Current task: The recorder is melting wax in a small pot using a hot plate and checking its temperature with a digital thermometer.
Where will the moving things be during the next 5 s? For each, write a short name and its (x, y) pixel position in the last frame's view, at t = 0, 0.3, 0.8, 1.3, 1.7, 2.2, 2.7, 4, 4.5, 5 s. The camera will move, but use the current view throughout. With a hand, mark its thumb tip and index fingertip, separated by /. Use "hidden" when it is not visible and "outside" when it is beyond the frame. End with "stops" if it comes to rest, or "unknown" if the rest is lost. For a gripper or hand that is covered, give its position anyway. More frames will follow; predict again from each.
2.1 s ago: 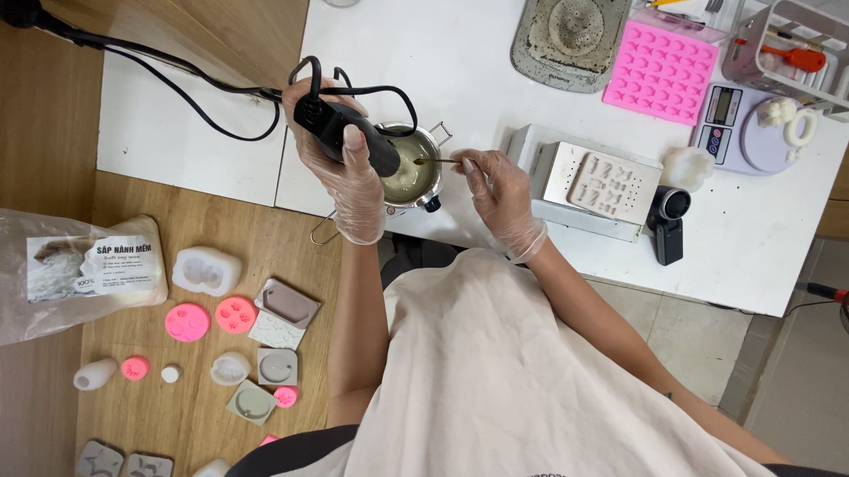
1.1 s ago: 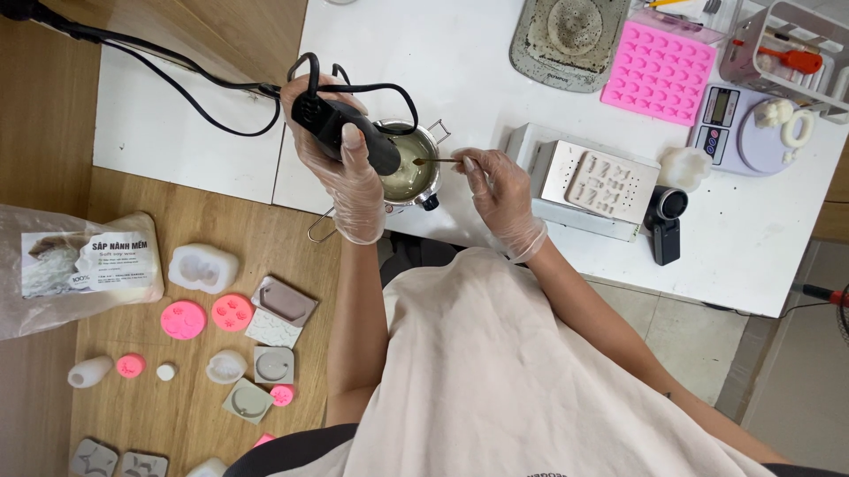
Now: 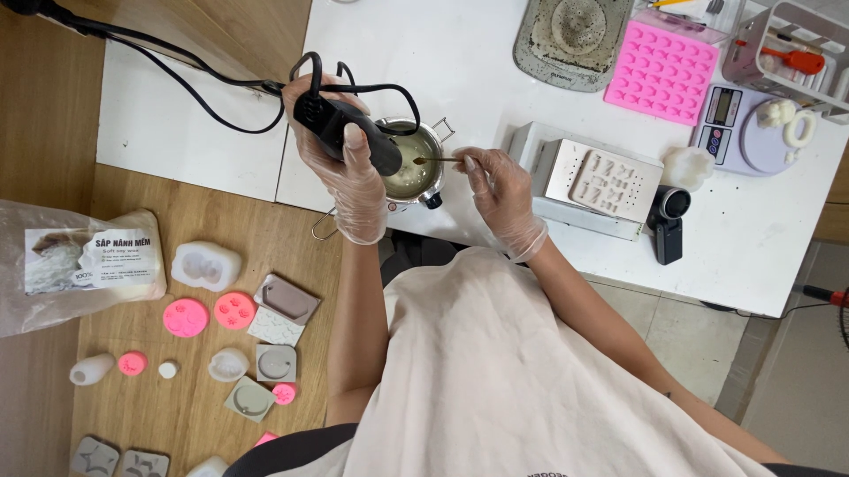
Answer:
gold stirring spoon: (444, 159) (444, 158) (451, 148) (447, 156) (444, 157) (443, 155) (435, 147) (413, 157) (425, 158) (428, 153)
left hand: (357, 123)/(366, 118) (356, 125)/(365, 119) (355, 123)/(365, 111) (349, 119)/(341, 83) (348, 116)/(339, 74) (346, 120)/(338, 78) (344, 120)/(347, 85) (340, 124)/(343, 92) (340, 126)/(345, 97) (337, 123)/(355, 107)
right hand: (463, 161)/(459, 152) (465, 161)/(460, 151) (472, 152)/(468, 142) (469, 161)/(464, 151) (464, 162)/(459, 152) (463, 160)/(458, 150) (447, 159)/(439, 146) (423, 161)/(417, 152) (445, 146)/(437, 145) (452, 139)/(444, 136)

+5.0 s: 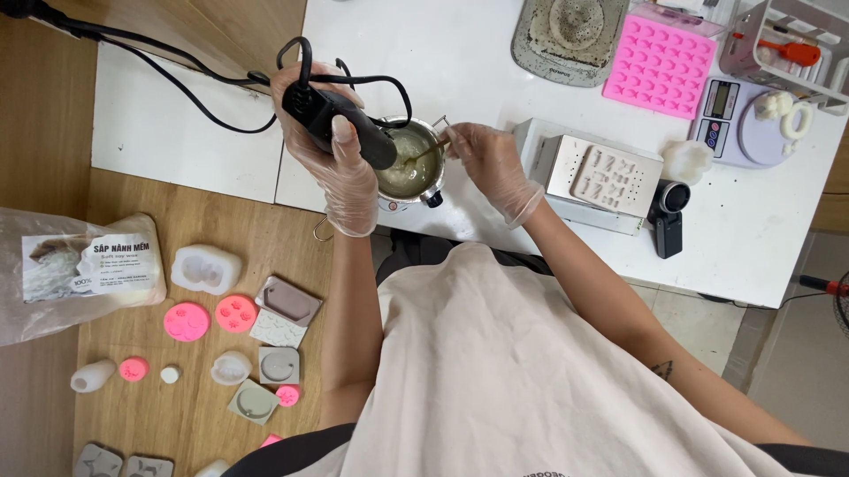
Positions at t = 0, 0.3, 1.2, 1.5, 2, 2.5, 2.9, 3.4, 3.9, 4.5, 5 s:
gold stirring spoon: (427, 151) (427, 151) (423, 160) (426, 153) (424, 151) (438, 149) (438, 146) (439, 146) (434, 146) (435, 143) (439, 139)
left hand: (344, 120)/(358, 104) (345, 116)/(360, 105) (348, 114)/(359, 103) (350, 115)/(361, 108) (350, 118)/(364, 108) (350, 122)/(365, 106) (351, 120)/(367, 110) (351, 120)/(340, 81) (350, 115)/(335, 69) (350, 116)/(365, 98) (353, 119)/(360, 91)
right hand: (451, 137)/(444, 134) (446, 140)/(440, 135) (433, 152)/(430, 147) (441, 141)/(438, 136) (441, 144)/(438, 134) (462, 156)/(459, 142) (467, 153)/(463, 141) (465, 153)/(462, 141) (457, 157)/(457, 145) (463, 162)/(457, 149) (464, 158)/(461, 142)

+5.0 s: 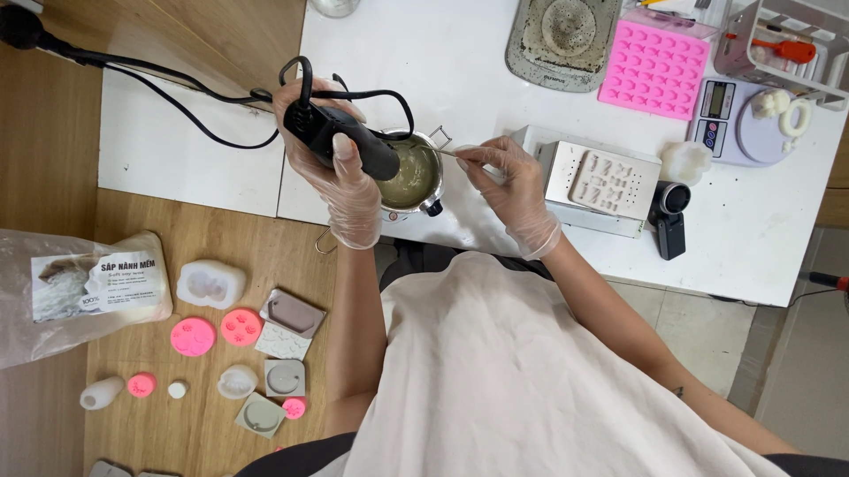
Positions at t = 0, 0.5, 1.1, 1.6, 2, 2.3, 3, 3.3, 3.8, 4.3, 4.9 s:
black heat gun: (341, 140) (345, 141) (360, 172) (363, 171) (360, 170) (356, 170) (355, 170) (355, 170) (353, 172) (353, 171) (362, 164)
left hand: (344, 135)/(353, 107) (347, 137)/(331, 86) (388, 204)/(389, 157) (389, 207)/(392, 155) (386, 208)/(390, 154) (383, 207)/(387, 156) (374, 201)/(384, 164) (374, 199)/(384, 165) (369, 197)/(367, 163) (367, 199)/(379, 164) (383, 165)/(374, 153)
right hand: (461, 167)/(458, 152) (464, 169)/(453, 155) (468, 159)/(459, 152) (469, 155)/(462, 153) (471, 153)/(461, 152) (472, 153)/(463, 154) (468, 161)/(463, 149) stops

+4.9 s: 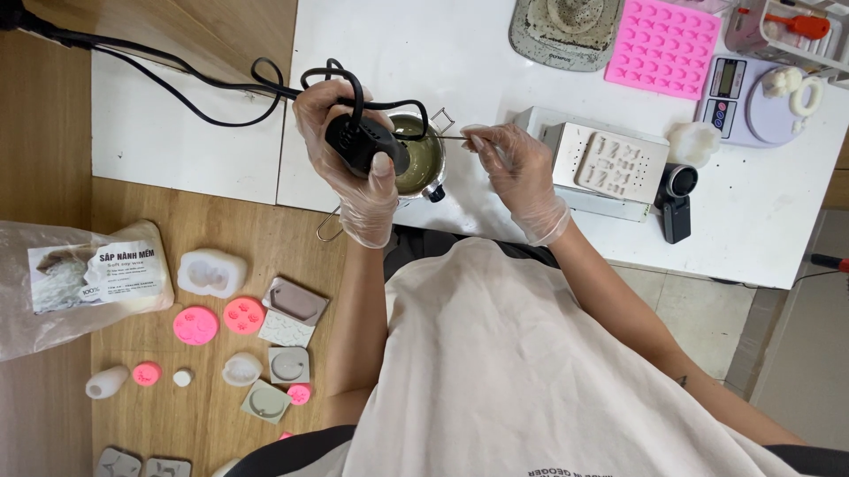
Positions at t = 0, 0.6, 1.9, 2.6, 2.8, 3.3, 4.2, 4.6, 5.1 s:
black heat gun: (365, 146) (364, 145) (361, 139) (351, 129) (354, 130) (327, 132) (183, 177) (191, 166) (197, 201)
gold stirring spoon: (448, 136) (446, 139) (434, 150) (444, 140) (442, 143) (439, 145) (441, 140) (436, 135) (427, 128)
left hand: (388, 146)/(376, 133) (384, 145)/(376, 132) (373, 147)/(368, 112) (329, 121)/(320, 69) (330, 107)/(323, 70) (288, 96)/(275, 65) (243, 192)/(249, 166) (259, 193)/(261, 164) (371, 250)/(356, 249)
right hand: (473, 142)/(467, 130) (471, 145)/(465, 132) (449, 140)/(444, 137) (456, 137)/(450, 131) (456, 140)/(452, 134) (458, 140)/(454, 135) (464, 131)/(460, 132) (457, 125)/(454, 128) (462, 114)/(453, 115)

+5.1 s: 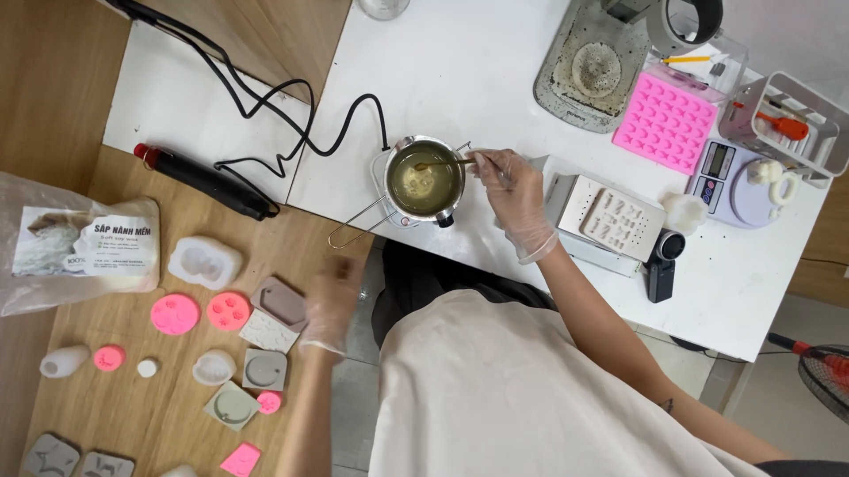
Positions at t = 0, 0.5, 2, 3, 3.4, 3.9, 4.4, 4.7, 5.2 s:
gold stirring spoon: (446, 163) (453, 167) (425, 164) (442, 184) (449, 183) (450, 172) (447, 171) (446, 171) (452, 165)
left hand: (367, 272)/(351, 269) (454, 222)/(433, 225) outside (467, 228)/(455, 231) (461, 228)/(458, 228) (411, 279)/(409, 280) (374, 252)/(351, 215) (364, 253)/(359, 214) (369, 249)/(361, 216)
right hand: (479, 156)/(471, 156) (482, 158)/(474, 162) (437, 163)/(443, 163) (455, 167)/(446, 173) (469, 154)/(460, 165) (476, 153)/(466, 158) (466, 150)/(453, 156) (458, 159)/(450, 166) (462, 153)/(457, 157)

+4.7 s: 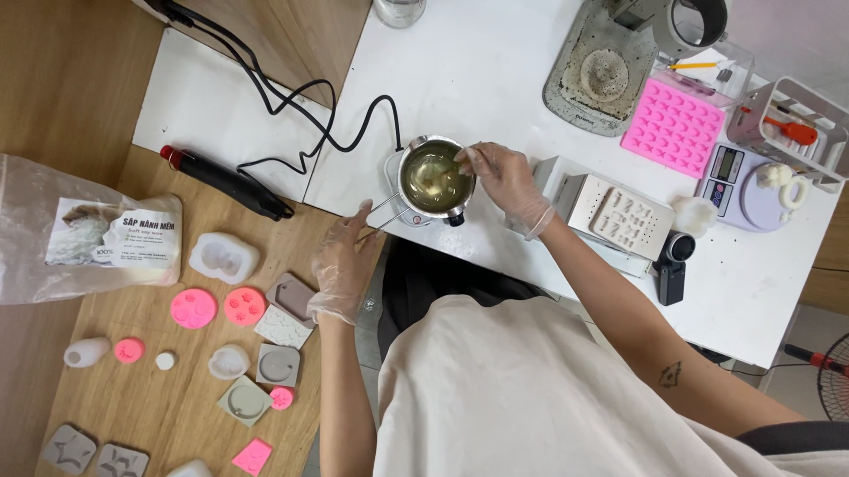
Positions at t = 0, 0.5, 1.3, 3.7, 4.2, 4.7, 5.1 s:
gold stirring spoon: (456, 163) (462, 157) (450, 160) hidden hidden (497, 153) (497, 153)
red digital thermometer: (796, 131) (796, 131) (796, 131) (813, 154) (797, 223) outside (626, 158)
red thermometer probe cover: (763, 118) (763, 118) (763, 118) (773, 128) (716, 143) (376, 92) (364, 160)
right hand: (468, 151)/(460, 158) (472, 146)/(467, 150) (466, 142)/(458, 151) (766, 159)/(757, 157) (734, 225)/(703, 201) (670, 120)/(655, 91) (554, 163)/(552, 113)

